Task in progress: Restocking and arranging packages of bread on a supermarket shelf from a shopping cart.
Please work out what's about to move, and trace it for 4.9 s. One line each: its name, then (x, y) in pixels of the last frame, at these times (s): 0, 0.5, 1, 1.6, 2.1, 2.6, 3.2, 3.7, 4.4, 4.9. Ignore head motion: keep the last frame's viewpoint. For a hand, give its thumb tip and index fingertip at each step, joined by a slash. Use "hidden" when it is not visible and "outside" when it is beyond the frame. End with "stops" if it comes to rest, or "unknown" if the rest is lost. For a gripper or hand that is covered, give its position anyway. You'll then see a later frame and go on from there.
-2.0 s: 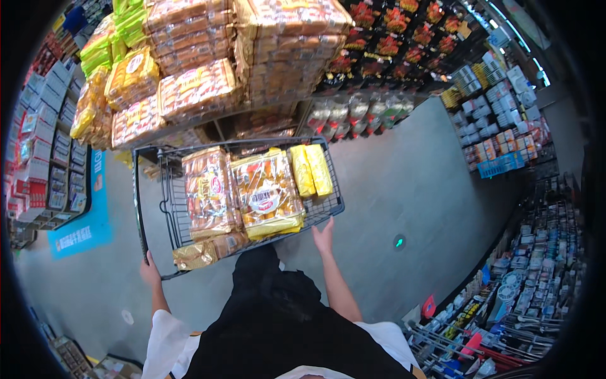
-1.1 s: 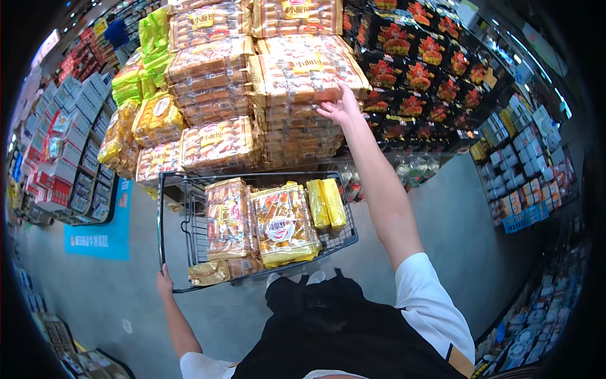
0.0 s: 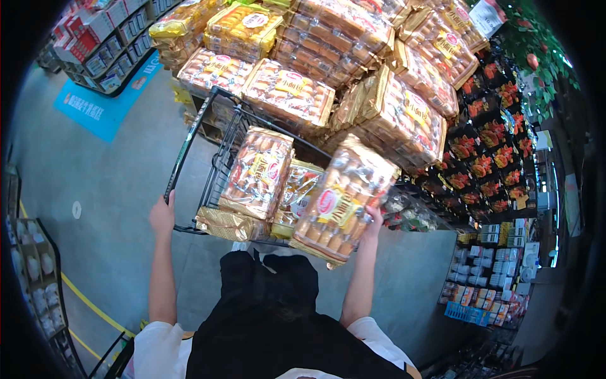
black wire shopping cart: (265, 182) (268, 189) (265, 188) (267, 192) (271, 191) (262, 188) (245, 190) (269, 195) (267, 196) (250, 192)
gold-edged pack of mini bread rolls: (345, 201) (303, 178) (252, 173) (252, 170) stops
gold-edged pack of mini bread rolls: (405, 116) (405, 116) (405, 116) (405, 116) (441, 114) (404, 112) (356, 156) (303, 194) (320, 193) (320, 193)
gold-edged pack of mini bread rolls: hidden hidden hidden hidden hidden hidden (383, 98) (383, 98) (396, 117) (400, 122)
left hand: (172, 192)/(164, 201) (161, 194)/(161, 206) (158, 197)/(156, 208) (157, 197)/(154, 208) (159, 193)/(156, 205) (162, 193)/(156, 201) (158, 196)/(149, 202) (157, 195)/(151, 202) stops
right hand: (370, 206)/(368, 193) (316, 180)/(320, 167) (261, 164)/(265, 162) (274, 165)/(277, 163) (416, 139)/(401, 137) (435, 142)/(425, 133) (396, 185)/(388, 169) (308, 200)/(315, 194) (404, 146)/(390, 148) (414, 146)/(403, 141)

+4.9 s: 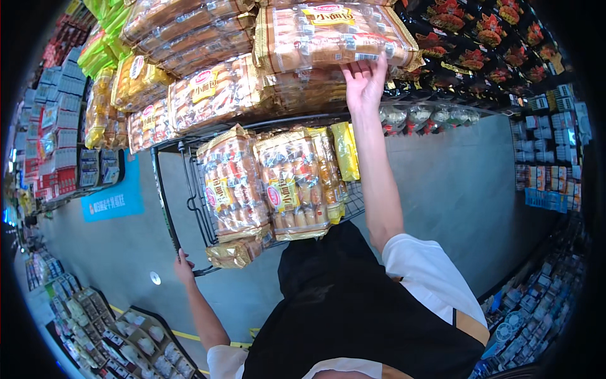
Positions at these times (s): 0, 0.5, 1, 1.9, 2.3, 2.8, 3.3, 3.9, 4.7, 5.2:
black wire shopping cart: (260, 191) (264, 193) (277, 186) (266, 198) (262, 200) (265, 201) (270, 195) (265, 196) (266, 195) (272, 195)
gold-edged pack of mini bread rolls: (336, 38) (327, 88) (287, 181) stops
gold-edged pack of mini bread rolls: hidden (290, 36) (290, 36) (326, 55) (368, 120) (357, 170) (355, 165) (346, 165) (346, 165) hidden
gold-edged pack of mini bread rolls: hidden hidden hidden hidden (316, 63) (316, 63) (316, 63) (316, 61) (364, 151) (348, 164)
right hand: (380, 55)/(368, 53) (371, 95)/(369, 83) (300, 170)/(309, 158) (353, 53)/(352, 54) (409, 117)/(403, 106) (374, 150)/(375, 147) (373, 146)/(374, 143) (352, 66)/(340, 77) (393, 145)/(383, 139) (366, 155)/(376, 146)

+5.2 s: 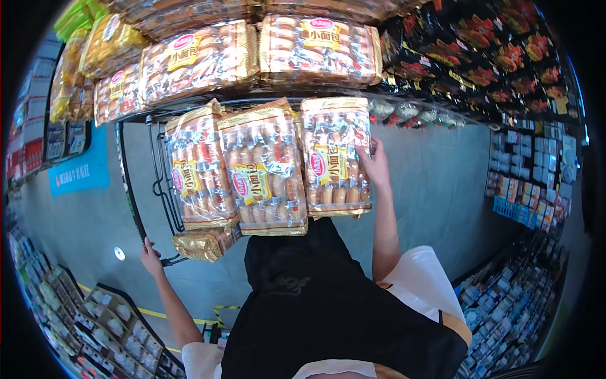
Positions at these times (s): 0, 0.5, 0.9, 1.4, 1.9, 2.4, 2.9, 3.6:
black wire shopping cart: (244, 175) (249, 172) (246, 168) (230, 166) (214, 177) (213, 176) (238, 173) (241, 177)
gold-edged pack of mini bread rolls: (196, 59) (196, 59) (196, 59) (196, 59) (197, 57) (199, 49) (274, 154) (336, 155)
right hand: (355, 148)/(366, 139) (328, 117)/(330, 115) (292, 168)/(293, 168) (227, 104)/(238, 97) (213, 62)/(227, 80) (208, 43)/(212, 47) (318, 143)/(314, 129) (351, 141)/(360, 133)

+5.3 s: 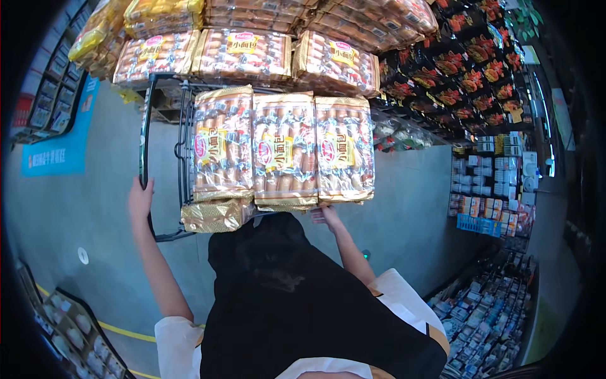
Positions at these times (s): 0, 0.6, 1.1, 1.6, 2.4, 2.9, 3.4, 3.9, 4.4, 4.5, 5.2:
black wire shopping cart: (260, 159) (256, 159) (257, 161) (254, 159) (250, 160) (249, 170) (254, 171) (257, 169) (253, 164) (253, 163) (247, 162)
right hand: (318, 204)/(314, 206) (312, 198)/(306, 198) (313, 198)/(307, 198) (311, 202)/(299, 204) (313, 202)/(308, 205) (313, 208)/(304, 211) (308, 217)/(302, 219) (310, 218)/(302, 220) (307, 215)/(298, 218) (306, 214)/(297, 217) (301, 209)/(293, 212)

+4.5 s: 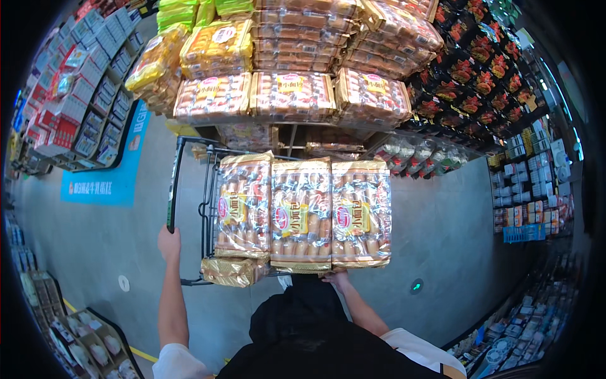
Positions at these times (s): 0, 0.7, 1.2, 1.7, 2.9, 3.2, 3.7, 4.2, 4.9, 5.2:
gold-edged pack of mini bread rolls: (361, 213) (361, 213) (361, 213) (360, 211) (301, 112) (310, 102) (320, 116) stops
right hand: (336, 262)/(327, 263) (332, 255)/(325, 258) (377, 249)/(374, 250) (380, 206)/(385, 204) (335, 110)/(331, 107) (328, 112)/(323, 118) (379, 205)/(390, 202) (371, 210)/(377, 214) (371, 201)/(373, 194) (390, 197)/(394, 184)

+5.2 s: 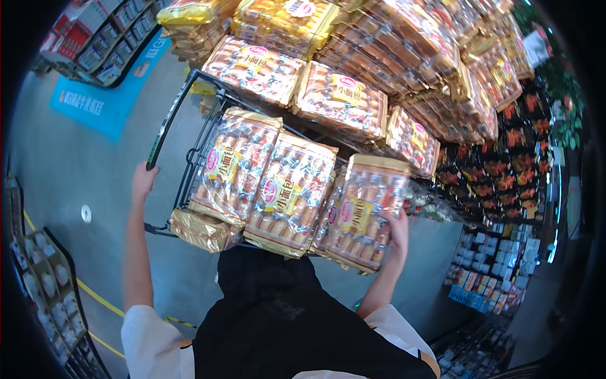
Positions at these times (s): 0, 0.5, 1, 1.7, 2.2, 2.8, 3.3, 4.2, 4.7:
gold-edged pack of mini bread rolls: (365, 213) (294, 99) (258, 57) (255, 63) stops
left hand: (157, 166)/(153, 167) (163, 168)/(161, 169) (162, 169)/(160, 172) (163, 174)/(159, 180) (164, 180)/(159, 187) (161, 178)/(158, 183) stops
right hand: (383, 212)/(389, 203) (329, 112)/(326, 105) (268, 58)/(256, 62) (258, 65)/(244, 82) (257, 74)/(239, 79) (328, 122)/(345, 109) (333, 121)/(337, 117) (348, 118)/(349, 117) (354, 113)/(358, 105)

